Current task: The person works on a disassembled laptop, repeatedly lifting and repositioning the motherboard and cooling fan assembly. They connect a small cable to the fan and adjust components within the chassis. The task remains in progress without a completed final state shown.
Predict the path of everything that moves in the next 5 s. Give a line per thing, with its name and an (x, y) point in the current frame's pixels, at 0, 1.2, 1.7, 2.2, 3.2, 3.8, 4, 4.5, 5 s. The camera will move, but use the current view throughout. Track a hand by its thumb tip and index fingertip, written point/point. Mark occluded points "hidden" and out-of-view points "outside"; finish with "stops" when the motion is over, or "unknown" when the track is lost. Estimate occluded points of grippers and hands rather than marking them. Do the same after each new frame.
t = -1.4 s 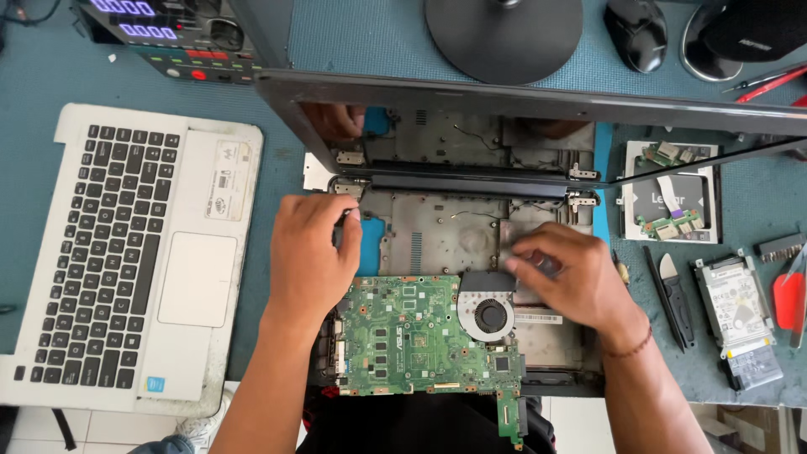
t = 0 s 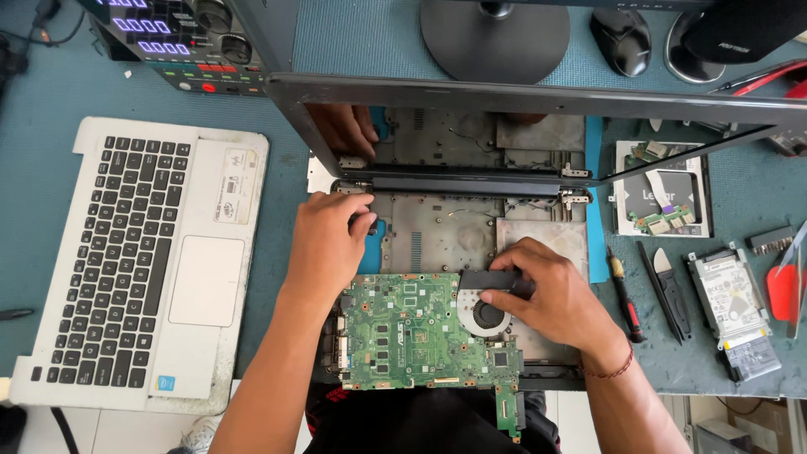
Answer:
green motherboard with cooling fan: (429, 332) (424, 279) (417, 268) (422, 259) (415, 262) (422, 261) stops
left hand: (372, 222)/(376, 209) (327, 232)/(329, 225) (333, 268)/(329, 251) (343, 277)/(334, 261) (415, 309)/(400, 249) (425, 338)/(442, 211) (426, 335)/(442, 213) (428, 336)/(441, 221) (430, 333)/(429, 244)
right hand: (489, 304)/(495, 278) (510, 259)/(510, 248) (504, 240)/(504, 230) (508, 229)/(509, 219) (480, 227)/(488, 207) (481, 225)/(487, 219) (481, 222)/(495, 217) (466, 226)/(461, 213) (520, 205)/(510, 201)

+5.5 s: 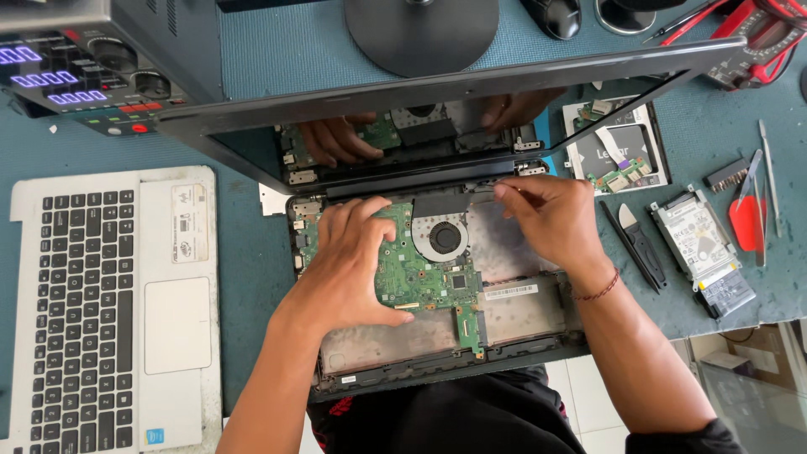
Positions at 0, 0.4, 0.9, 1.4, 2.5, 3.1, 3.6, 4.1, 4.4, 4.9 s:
green motherboard with cooling fan: (396, 260) (394, 262) (401, 264) (402, 260) (363, 279) (401, 254) (404, 251) (403, 250) (403, 250) (394, 251)
thin black cable: hidden (475, 208) (471, 228) (481, 236) (471, 219) (476, 235) (477, 234) (477, 226) (477, 222) (473, 218)
left hand: (406, 327)/(392, 250) (409, 330)/(373, 252) (407, 329)/(373, 252) (410, 324)/(386, 259) (383, 339)/(354, 278) (416, 318)/(395, 252) (420, 314)/(401, 249) (422, 316)/(401, 247) stops
right hand: (501, 199)/(497, 196) (482, 220)/(479, 217) (484, 244)/(477, 243) (487, 249)/(491, 251) (492, 243)/(479, 235) (493, 252)/(477, 246) (481, 250)/(477, 242) (478, 240)/(479, 234) (477, 239)/(477, 230) (480, 235)/(482, 223)

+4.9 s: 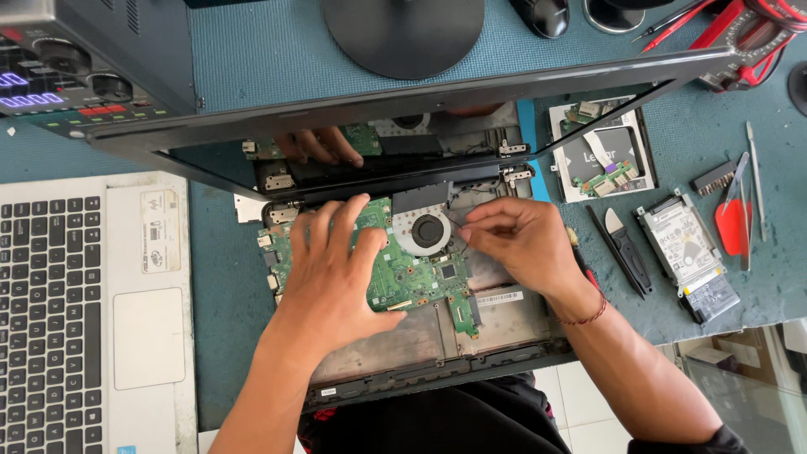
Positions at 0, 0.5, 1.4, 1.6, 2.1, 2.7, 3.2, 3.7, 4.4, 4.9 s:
thin black cable: (458, 224) (447, 235) (447, 239) (451, 235) hidden hidden hidden hidden hidden hidden
left hand: (399, 324)/(378, 253) (396, 327)/(371, 252) (398, 325)/(373, 250) (395, 325)/(372, 252) (389, 329)/(373, 257) (388, 330)/(377, 255) (276, 288)/(253, 272) (333, 331)/(272, 289) (338, 342)/(283, 299) (332, 338)/(280, 294)
right hand: (464, 242)/(467, 230) (454, 254)/(451, 248) (456, 266)/(446, 256) (467, 240)/(463, 235) (454, 207)/(449, 193) (453, 208)/(450, 198) (445, 221)/(464, 211) (437, 258)/(468, 275) (437, 261)/(477, 278) (437, 263)/(478, 282)

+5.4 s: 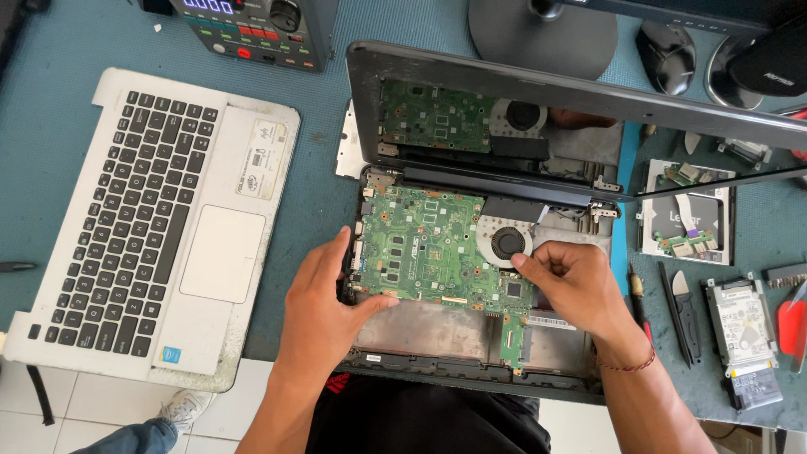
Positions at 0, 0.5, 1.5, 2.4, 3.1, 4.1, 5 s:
left hand: (396, 307)/(347, 237) (370, 304)/(354, 248) (373, 220)/(357, 203) (370, 208)/(358, 192) (366, 239)/(353, 211) (361, 213)/(358, 216) (351, 210)/(357, 209)
right hand: (519, 264)/(548, 295) (515, 267)/(546, 296) (520, 260)/(539, 292) (525, 255)/(531, 279) (516, 262)/(534, 252) (523, 256)/(528, 254) (524, 254)/(525, 256)

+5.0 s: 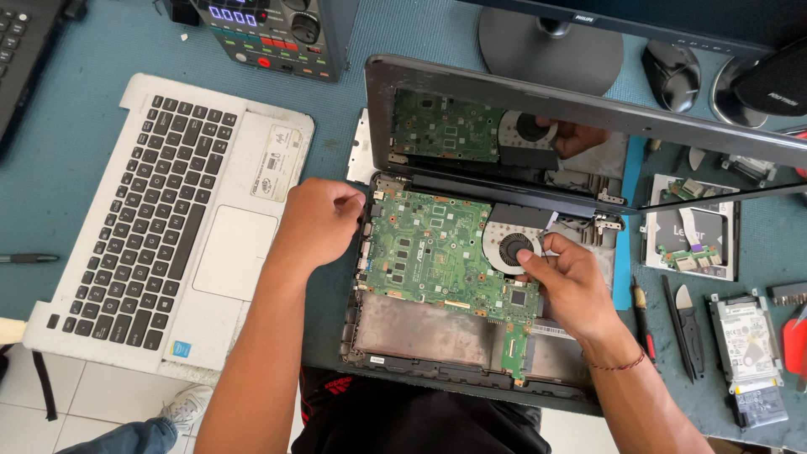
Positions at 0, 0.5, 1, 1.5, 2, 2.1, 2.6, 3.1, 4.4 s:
green motherboard with cooling fan: (451, 253) (456, 254) (453, 252) (449, 253) (445, 251) (444, 250) (442, 251) (440, 250) (435, 250)
left hand: (361, 214)/(366, 214) (352, 216)/(364, 207) (360, 216)/(370, 207) (375, 221)/(380, 209) (377, 222)/(368, 207) (373, 219)/(363, 201) stops
right hand: (528, 263)/(529, 265) (529, 263)/(539, 266) (528, 258)/(527, 267) (523, 258)/(523, 272) (511, 263)/(534, 250) (509, 265)/(534, 251) (459, 266)/(487, 233) (408, 323)/(395, 229) (413, 311)/(398, 237)

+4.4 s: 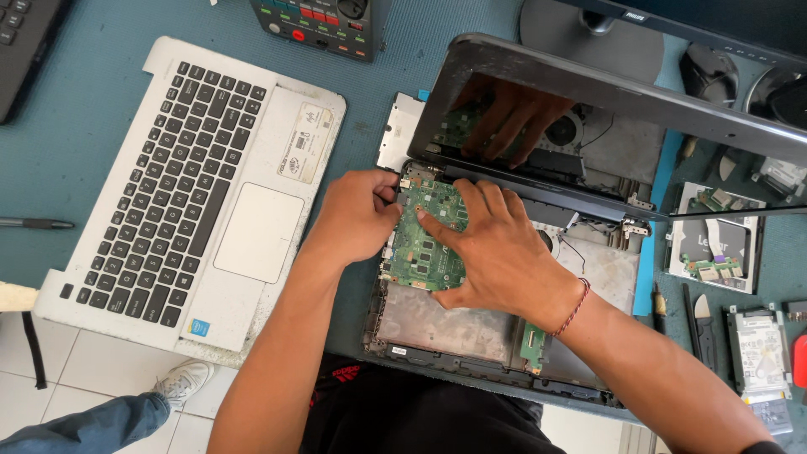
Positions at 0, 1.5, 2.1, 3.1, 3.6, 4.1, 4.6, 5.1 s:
green motherboard with cooling fan: (464, 245) (465, 247) (472, 244) (484, 250) (487, 249) (481, 251) stops
left hand: (398, 212)/(395, 190) (398, 271)/(388, 231) (413, 254)/(388, 228) (435, 313)/(483, 213) (444, 308)/(486, 220) (444, 308)/(497, 240) stops
right hand: (439, 305)/(428, 229) (433, 302)/(428, 237) (431, 302)/(429, 225) (568, 258)/(570, 243) (543, 278)/(551, 234) (541, 277)/(533, 240) (541, 281)/(536, 244) (544, 279)/(540, 251)

